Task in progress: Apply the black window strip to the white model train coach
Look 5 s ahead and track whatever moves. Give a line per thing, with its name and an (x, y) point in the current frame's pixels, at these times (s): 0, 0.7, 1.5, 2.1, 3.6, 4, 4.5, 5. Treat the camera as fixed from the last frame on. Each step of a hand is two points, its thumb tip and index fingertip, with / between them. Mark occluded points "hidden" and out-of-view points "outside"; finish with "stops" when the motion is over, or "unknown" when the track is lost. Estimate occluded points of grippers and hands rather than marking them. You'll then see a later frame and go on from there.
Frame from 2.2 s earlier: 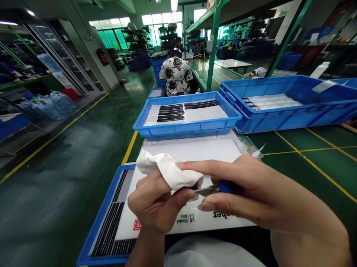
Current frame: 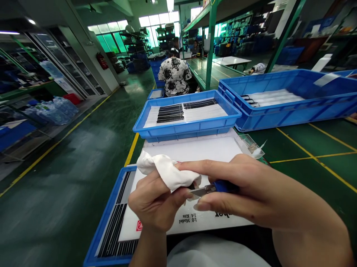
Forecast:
white cleaning cloth: (167, 170) (168, 169) (166, 170) (165, 170) (273, 237) hidden hidden hidden

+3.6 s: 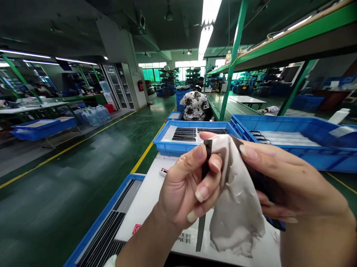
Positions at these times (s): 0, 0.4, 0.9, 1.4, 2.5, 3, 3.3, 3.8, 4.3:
black window strip: (202, 219) (195, 218) (200, 168) (197, 164) (208, 170) (214, 167) (212, 179) (205, 198) (206, 216)
white cleaning cloth: (234, 199) (225, 193) (224, 197) (220, 192) (237, 213) stops
blue utility knife: (261, 184) (248, 176) (244, 149) (237, 145) (262, 214) (251, 217) (243, 220) (225, 225) (225, 228)
left hand: (204, 148)/(217, 172) (198, 142)/(208, 167) (202, 144)/(211, 166) (200, 142)/(207, 162) (206, 140)/(211, 141) (212, 123)/(223, 122) (207, 120)/(217, 122) (178, 157)/(170, 141) (182, 191)/(187, 191)
right hand: (239, 149)/(203, 143) (222, 156)/(202, 133) (211, 153)/(194, 130) (204, 155)/(189, 131) (250, 206)/(250, 206) unknown

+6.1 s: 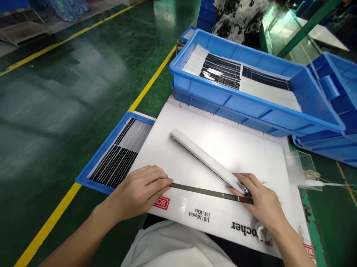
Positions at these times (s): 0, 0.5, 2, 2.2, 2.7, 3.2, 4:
black window strip: (206, 192) (218, 201) (211, 186) (210, 185) (197, 183) (200, 186) (210, 190)
blue utility knife: (246, 191) (257, 191) (266, 210) (265, 210) (263, 210) stops
white model train coach: (208, 161) (208, 175) (221, 188) (219, 188) (203, 187) (206, 189) (212, 194)
left hand: (166, 184)/(175, 184) (176, 181)/(187, 182) (188, 183)/(207, 181) (190, 181)/(205, 178) (248, 234)/(252, 198) (236, 225)/(241, 191) (210, 213)/(210, 183)
right hand: (233, 186)/(233, 174) (239, 191)/(230, 185) (249, 192)/(244, 188) (249, 192)/(243, 187) (250, 194)/(244, 188) (250, 195)/(245, 188) (249, 198)/(245, 191)

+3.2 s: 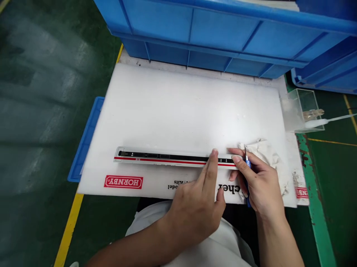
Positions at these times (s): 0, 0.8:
black window strip: (176, 157) (187, 159)
white model train coach: (176, 160) (188, 162)
left hand: (218, 189)/(218, 152) (187, 184)/(175, 151)

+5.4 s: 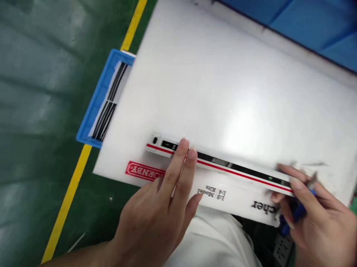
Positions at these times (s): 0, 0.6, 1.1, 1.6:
black window strip: (223, 163) (233, 160) (238, 165) (234, 162)
blue utility knife: (298, 208) (308, 199) (300, 191) (315, 203)
white model train coach: (223, 167) (225, 159) (223, 160) (235, 166)
left hand: (197, 189)/(197, 153) (265, 205)/(278, 165) (195, 175)/(200, 142) (171, 152)/(163, 129)
right hand: (288, 179)/(285, 170) (291, 175)/(284, 163) (291, 173)/(284, 160) (302, 194)/(280, 160)

